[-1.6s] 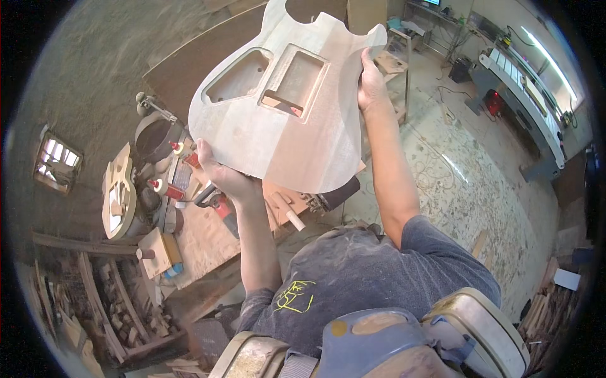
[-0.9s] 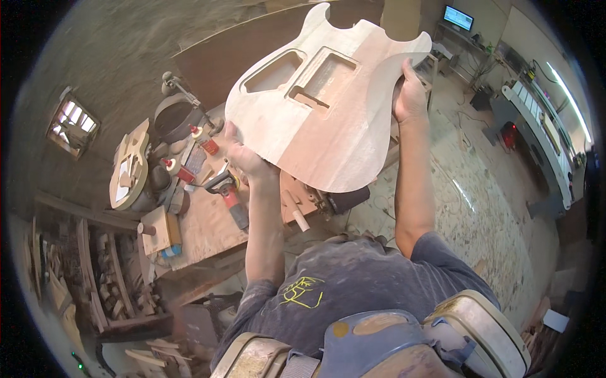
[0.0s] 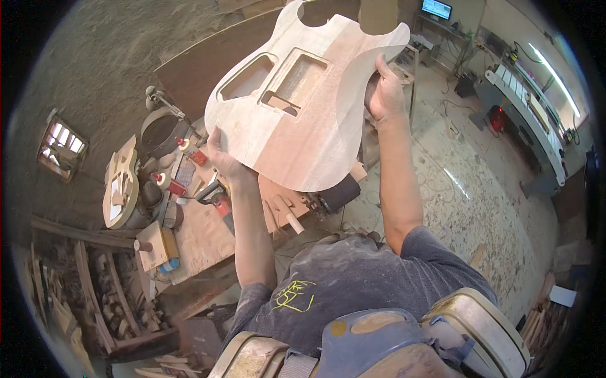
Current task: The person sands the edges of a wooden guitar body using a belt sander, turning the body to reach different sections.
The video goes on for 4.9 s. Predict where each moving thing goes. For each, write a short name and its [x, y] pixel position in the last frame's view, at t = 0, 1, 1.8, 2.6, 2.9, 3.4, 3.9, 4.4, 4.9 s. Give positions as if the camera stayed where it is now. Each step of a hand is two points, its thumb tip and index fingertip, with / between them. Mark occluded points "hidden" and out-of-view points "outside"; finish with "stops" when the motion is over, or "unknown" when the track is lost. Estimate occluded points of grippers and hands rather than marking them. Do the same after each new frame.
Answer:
unfinished wooden guitar body: [295, 102] [248, 86] [197, 196] [296, 279] [296, 290] [287, 293] [271, 286] [329, 281] [383, 273]
left hand: [214, 129]/[228, 108] [247, 132]/[258, 129] [241, 195]/[253, 184] [237, 267]/[245, 265] [234, 279]/[240, 280] [210, 282]/[225, 280] [198, 269]/[213, 266] [268, 240]/[269, 234] [337, 229]/[347, 225]
right hand: [381, 55]/[365, 49] [221, 24]/[219, 32] [210, 220]/[183, 179] [308, 278]/[296, 262] [355, 279]/[351, 288] [339, 287]/[336, 293] [339, 288]/[336, 276] [376, 316]/[384, 293] [408, 316]/[424, 293]

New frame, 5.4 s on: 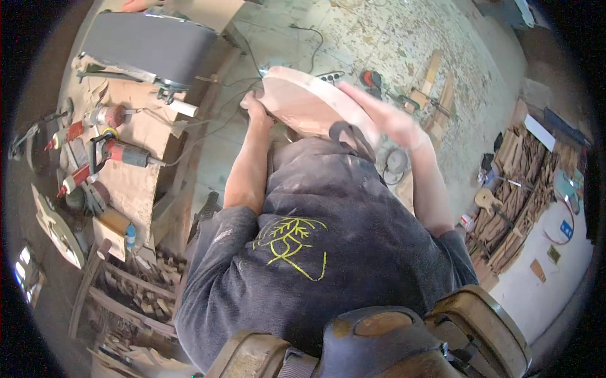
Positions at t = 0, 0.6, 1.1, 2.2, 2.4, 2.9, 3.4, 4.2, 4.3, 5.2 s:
unfinished wooden guitar body: [312, 104] [307, 82] [310, 104] [302, 90] [302, 90] [323, 105] [338, 141] [377, 146] [375, 143] [316, 113]
left hand: [252, 89]/[267, 87] [247, 59]/[259, 52] [225, 81]/[232, 68] [233, 73]/[240, 67] [235, 75]/[240, 69] [214, 83]/[236, 76] [176, 81]/[189, 88] [178, 87]/[190, 94] [178, 91]/[188, 98] [232, 85]/[243, 73]
right hand: [357, 115]/[340, 87] [322, 93]/[328, 63] [359, 160]/[367, 116] [313, 127]/[318, 80] [317, 126]/[320, 80] [393, 170]/[415, 118] [374, 173]/[386, 135] [409, 173]/[419, 146] [407, 172]/[417, 144] [368, 181]/[388, 136]

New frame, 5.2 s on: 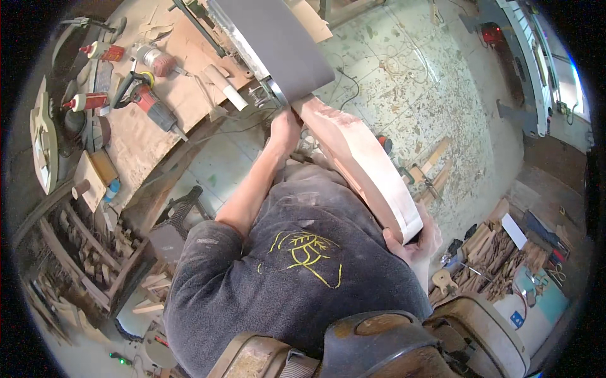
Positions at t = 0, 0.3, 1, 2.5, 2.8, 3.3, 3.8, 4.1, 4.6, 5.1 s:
unfinished wooden guitar body: [360, 163] [351, 156] [340, 151] [336, 142] [343, 144] [374, 165] [389, 176] [362, 155] [384, 176] [352, 152]
left hand: [290, 101]/[303, 96] [286, 101]/[293, 92] [290, 109]/[295, 107] [303, 107]/[314, 107] [299, 98]/[308, 97] [301, 97]/[314, 92] [307, 101]/[324, 97] [296, 93]/[304, 86] [306, 101]/[319, 98] [293, 93]/[300, 88]
right hand: [387, 230]/[415, 202] [375, 212]/[397, 186] [352, 184]/[370, 154] [344, 180]/[366, 149] [352, 187]/[376, 153] [394, 227]/[421, 195] [410, 246]/[441, 218] [377, 211]/[403, 181] [402, 237]/[432, 213] [371, 199]/[391, 172]

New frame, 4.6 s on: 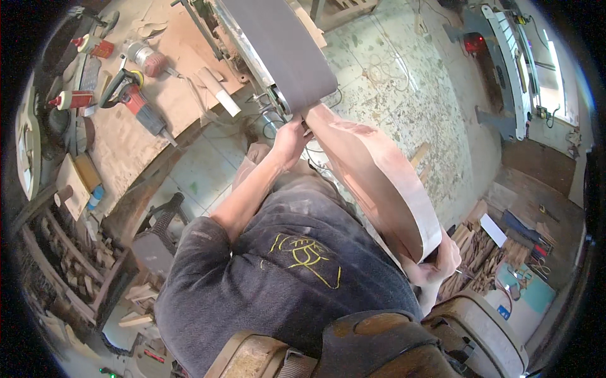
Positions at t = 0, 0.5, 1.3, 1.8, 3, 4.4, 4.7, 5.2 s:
unfinished wooden guitar body: [379, 184] [346, 161] [334, 155] [328, 152] [340, 156] [391, 177] [370, 160] [360, 154]
left hand: [299, 110]/[311, 107] [284, 102]/[292, 97] [291, 122]/[295, 121] [297, 132]/[309, 134] [291, 110]/[300, 109] [303, 113]/[317, 110] [295, 109]/[302, 102] [295, 101]/[303, 96]
right hand: [401, 240]/[429, 217] [369, 206]/[388, 181] [341, 174]/[358, 149] [329, 155]/[342, 138] [354, 191]/[376, 161] [419, 235]/[449, 200] [392, 212]/[420, 175] [378, 195]/[398, 161]

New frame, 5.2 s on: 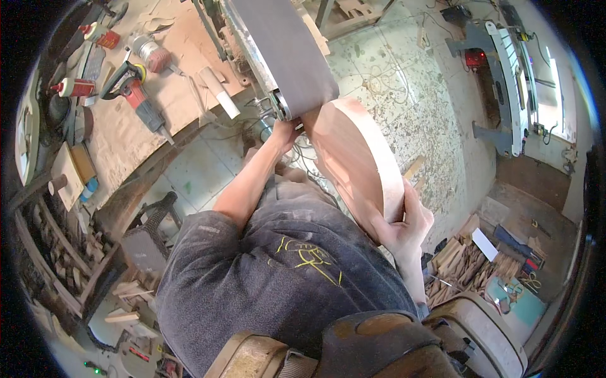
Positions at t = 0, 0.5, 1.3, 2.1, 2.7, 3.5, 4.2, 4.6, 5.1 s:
unfinished wooden guitar body: [356, 163] [345, 159] [329, 156] [318, 157] [356, 181] [392, 243] [376, 242] [369, 222] [350, 192]
left hand: [294, 106]/[302, 101] [293, 111]/[302, 108] [290, 124]/[297, 126] [282, 132]/[289, 133] [357, 108]/[363, 111] [447, 236]/[451, 243] [345, 187]/[353, 171] [324, 175]/[328, 157] [282, 102]/[295, 105]
right hand: [373, 204]/[395, 171] [359, 190]/[381, 165] [338, 173]/[357, 150] [332, 165]/[346, 151] [352, 242]/[369, 229] [425, 256]/[463, 228] [396, 263]/[405, 253] [380, 248]/[389, 239] [362, 221]/[379, 204]

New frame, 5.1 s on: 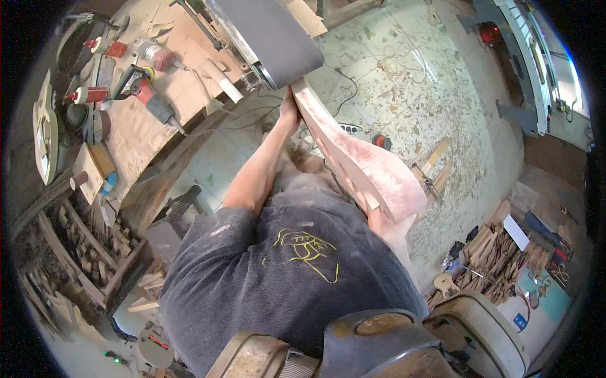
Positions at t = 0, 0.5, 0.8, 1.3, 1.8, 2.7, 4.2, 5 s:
unfinished wooden guitar body: [358, 165] [347, 143] [343, 137] [339, 141] [333, 149] [346, 123] [342, 119] [335, 137]
left hand: [282, 85]/[298, 87] [278, 84]/[287, 86] [283, 93]/[291, 96] [296, 112]/[303, 114] [307, 126]/[315, 130] [300, 84]/[311, 85] [287, 78]/[306, 82] [308, 108]/[316, 112]
right hand: [368, 194]/[384, 173] [348, 155]/[351, 140] [338, 147]/[343, 141] [332, 145]/[335, 132] [328, 141]/[330, 115] [345, 135]/[346, 126] [350, 122]/[350, 91] [338, 131]/[337, 106]

